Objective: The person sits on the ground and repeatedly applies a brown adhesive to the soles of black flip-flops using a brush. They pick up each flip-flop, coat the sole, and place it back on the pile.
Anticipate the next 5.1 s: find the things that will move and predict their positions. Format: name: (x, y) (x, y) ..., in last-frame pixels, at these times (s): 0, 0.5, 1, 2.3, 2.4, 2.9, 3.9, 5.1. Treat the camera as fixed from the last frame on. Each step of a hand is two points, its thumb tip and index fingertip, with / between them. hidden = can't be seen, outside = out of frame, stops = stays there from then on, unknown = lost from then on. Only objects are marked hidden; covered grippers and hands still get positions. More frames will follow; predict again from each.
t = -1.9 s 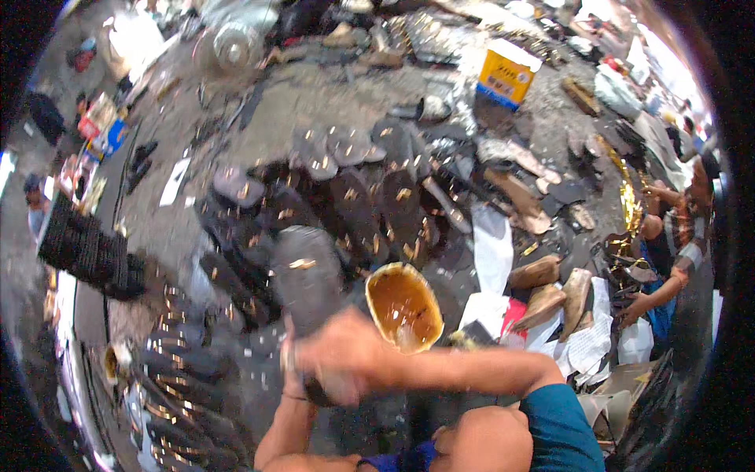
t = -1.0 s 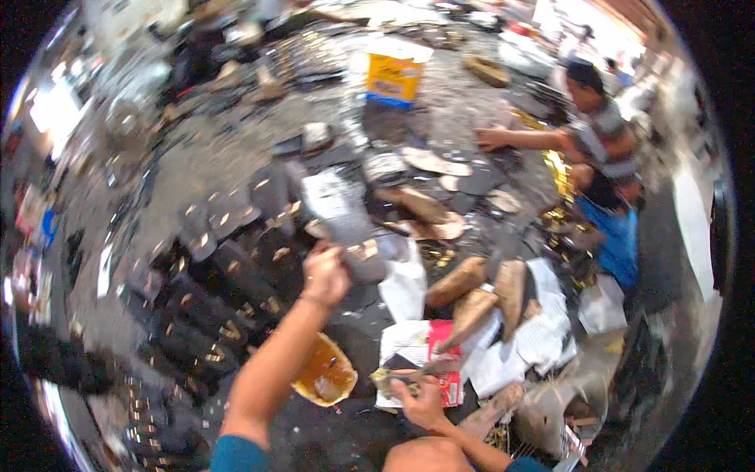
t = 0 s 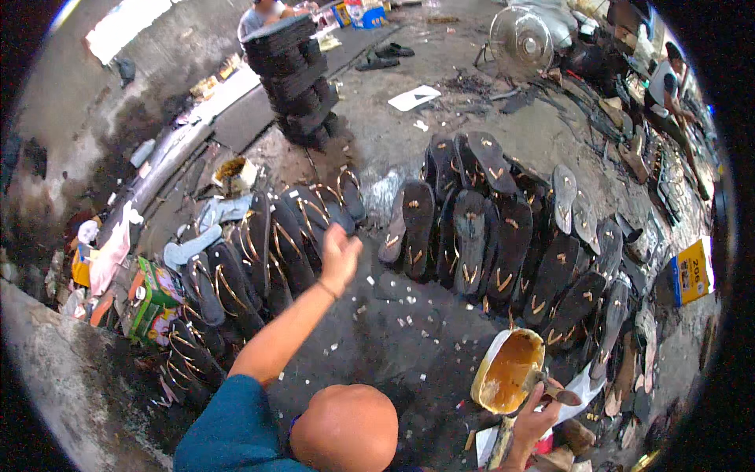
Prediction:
wooden-handled glue brush: (552, 391) (509, 420) (512, 420) (512, 418) (515, 416) (520, 412) (544, 317) (537, 391)
black flip-flop with gold straps: hidden (389, 301) (410, 353) (257, 318) (248, 328) (415, 382) (442, 361) (425, 317)
black flip-flop with gold straps: hidden (366, 269) (439, 298) stops
black flip-flop with gold straps: hidden hidden hidden (349, 326) (389, 330) stops
black flip-flop with gold straps: hidden hidden hidden (325, 281) (342, 296) stops
left hand: (360, 242)/(353, 229) (370, 341)/(377, 331) (376, 376)/(377, 363) (248, 340)/(252, 323) (240, 346)/(250, 326) (420, 394)/(434, 368) (425, 326)/(461, 331) (401, 300)/(424, 307)
right hand: (540, 385)/(541, 385) (496, 432)/(506, 434) (497, 423)/(506, 426) (503, 420)/(514, 417) (501, 419)/(509, 420) (501, 418)/(503, 411) (522, 317)/(524, 311) (509, 397)/(510, 385)

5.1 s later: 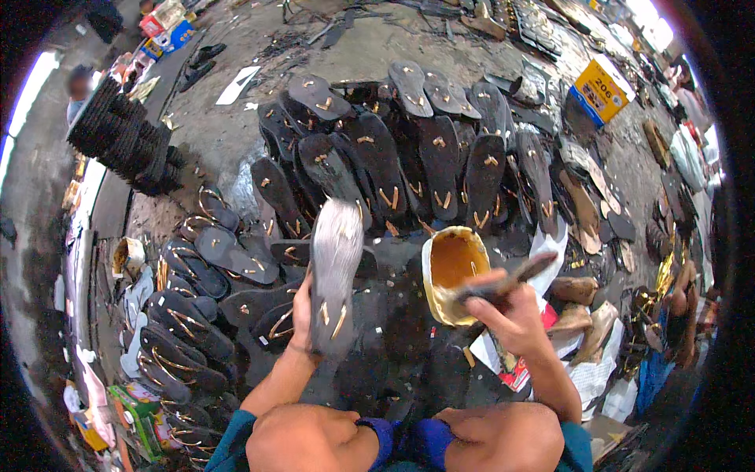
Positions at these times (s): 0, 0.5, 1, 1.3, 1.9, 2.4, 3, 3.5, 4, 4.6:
wooden-handled glue brush: (493, 287) (394, 374) (380, 356) (394, 318) (424, 323) (470, 273) (483, 323) (392, 307) (440, 206) (458, 273)
black flip-flop with gold straps: (336, 277) (330, 237) (365, 252) (380, 257) (280, 148) (277, 137) stops
black flip-flop with gold straps: (295, 253) (295, 253) (295, 253) (295, 253) (295, 253) (335, 251) (372, 342) (384, 319) (386, 313) (309, 331)
left hand: (309, 274)/(334, 267) (300, 249)/(333, 242) (333, 253)/(366, 248) (345, 255)/(370, 247) (270, 163)/(281, 151) (320, 273)/(320, 251) (392, 363)/(391, 327) (351, 267)/(380, 260) (322, 281)/(363, 267) (278, 304)/(304, 297)
right hand: (465, 309)/(460, 295) (381, 346)/(363, 329) (382, 345)/(361, 321) (382, 333)/(361, 306) (408, 339)/(406, 324) (465, 280)/(473, 269) (474, 334)/(477, 332) (401, 287)/(391, 271) (417, 244)/(417, 229) (433, 293)/(435, 282)

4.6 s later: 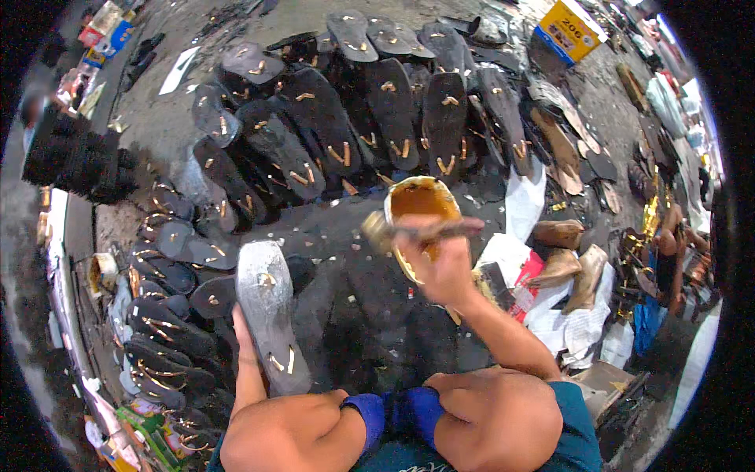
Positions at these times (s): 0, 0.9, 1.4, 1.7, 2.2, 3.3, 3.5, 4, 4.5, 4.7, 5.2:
wooden-handled glue brush: (422, 229) (332, 275) (327, 293) (356, 368) (391, 280) (473, 263) (476, 263) (467, 265) (467, 259) (426, 252) (334, 275)
black flip-flop with gold straps: (271, 316) (305, 230) (321, 222) (295, 234) (275, 129) (287, 125) stops
black flip-flop with gold straps: (301, 271) (301, 271) (301, 271) (301, 271) (301, 271) (224, 295) (202, 325) (252, 320) (320, 295) (326, 275) (323, 277)
black flip-flop with gold straps: (218, 296) (218, 296) (218, 296) (218, 296) (218, 296) (218, 296) (246, 303) (236, 252) stops
left hand: (241, 290)/(266, 277) (264, 238)/(302, 227) (280, 240)/(307, 232) (263, 231)/(291, 215) (277, 156)/(279, 141) (216, 326)/(205, 322) (182, 363)/(179, 354) (232, 369)/(229, 358) (347, 315)/(328, 287) (353, 297)/(340, 263) (284, 233)/(316, 222)
right hand: (396, 255)/(397, 243) (329, 296)/(304, 265) (332, 297)/(298, 274) (333, 351)/(299, 329) (376, 298)/(374, 280) (462, 278)/(471, 267) (463, 278)/(471, 266) (457, 277)/(469, 268) (454, 275)/(450, 266) (405, 269)/(402, 253) (335, 281)/(316, 264)

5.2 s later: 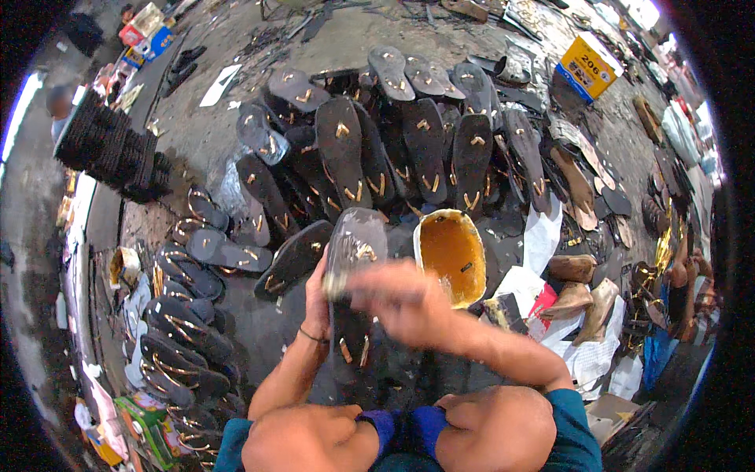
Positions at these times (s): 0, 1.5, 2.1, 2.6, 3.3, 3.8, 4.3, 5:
wooden-handled glue brush: (372, 289) (488, 255) (377, 264) (368, 328) (412, 290) (417, 299) (484, 262) (488, 274)
black flip-flop with gold straps: (355, 295) (319, 333) (349, 247) (360, 239) (328, 234) (299, 186) (278, 112) (278, 112)
black flip-flop with gold straps: (293, 260) (293, 260) (293, 260) (293, 260) (293, 260) (296, 255) (298, 252) (361, 318)
left hand: (324, 251)/(353, 244) (294, 332)/(317, 327) (309, 248)/(338, 245) (311, 248)/(342, 238) (290, 237)/(322, 230) (272, 191)/(293, 178) (280, 243)/(270, 225) (389, 329)/(374, 294)
right hand: (371, 295)/(357, 278) (487, 281)/(492, 274) (369, 299)/(352, 273) (371, 342)/(343, 323) (383, 310)/(371, 290) (396, 324)/(392, 306) (467, 267)/(469, 259) (477, 283)/(474, 282)

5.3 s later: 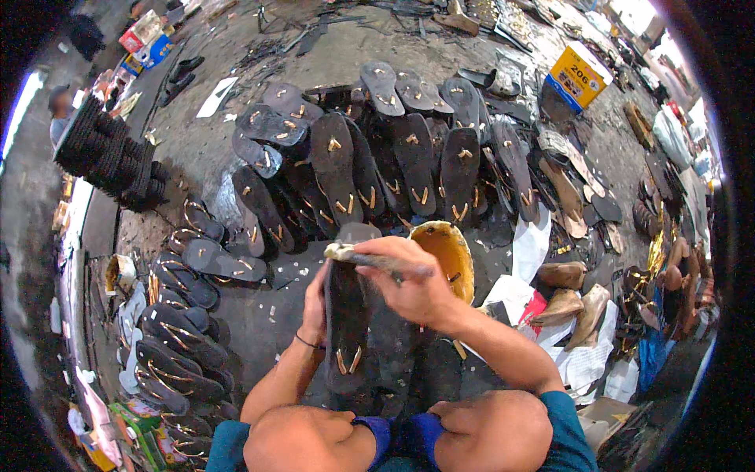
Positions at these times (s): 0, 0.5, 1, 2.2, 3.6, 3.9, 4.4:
wooden-handled glue brush: (377, 261) (364, 330) (370, 263) (360, 307) (379, 275) (448, 295) (497, 291)
black flip-flop with gold straps: (350, 309) (333, 300) (319, 292) (326, 256) (322, 246) (394, 173) (464, 102)
left hand: (329, 266)/(353, 261) (299, 283)/(333, 269) (276, 269)/(302, 249) (290, 266)/(321, 259) (293, 262)/(326, 252) (359, 172)/(387, 173) (416, 160)/(419, 153)
right hand: (374, 285)/(365, 259) (364, 317)/(354, 305) (370, 286)/(366, 268) (358, 311)/(343, 292) (367, 287)/(361, 264) (415, 313)/(413, 291) (481, 294)/(484, 283)

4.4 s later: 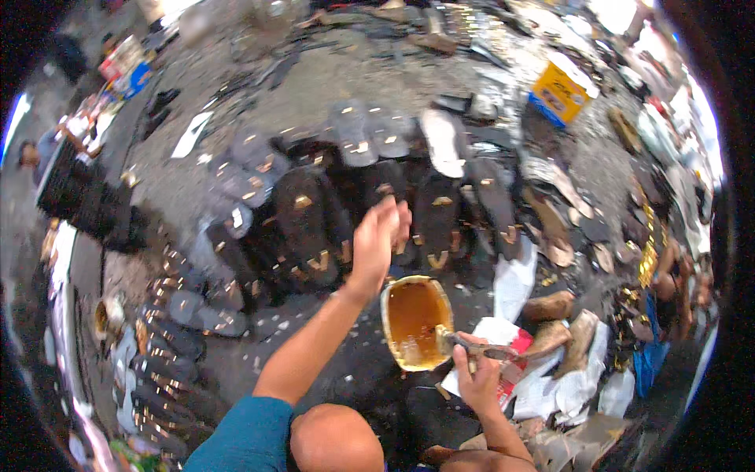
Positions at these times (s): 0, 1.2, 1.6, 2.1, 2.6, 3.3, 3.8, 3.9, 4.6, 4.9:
wooden-handled glue brush: (474, 346) (382, 344) (363, 279) (381, 277) (306, 363) (449, 313) (360, 356) (339, 328) (320, 360) (326, 384)
black flip-flop with gold straps: (206, 314) (317, 392) (318, 384) (310, 385) (310, 381) (278, 385) (299, 327) (315, 336) (325, 337) (329, 332)
left hand: (389, 213)/(391, 202) (299, 348)/(306, 334) (276, 349)/(317, 336) (267, 361)/(307, 330) (265, 354)/(299, 329) (241, 403)/(259, 395) (270, 321)/(304, 316) (272, 328)/(307, 322) (301, 337)/(316, 323) (294, 329)/(322, 318)
right hand: (458, 350)/(461, 338) (353, 362)/(352, 343) (349, 301)/(348, 286) (351, 296)/(351, 282) (315, 373)/(302, 363) (426, 327)/(432, 315) (346, 373)/(342, 352) (320, 363)/(314, 344) (321, 381)/(294, 361) (327, 403)/(298, 387)

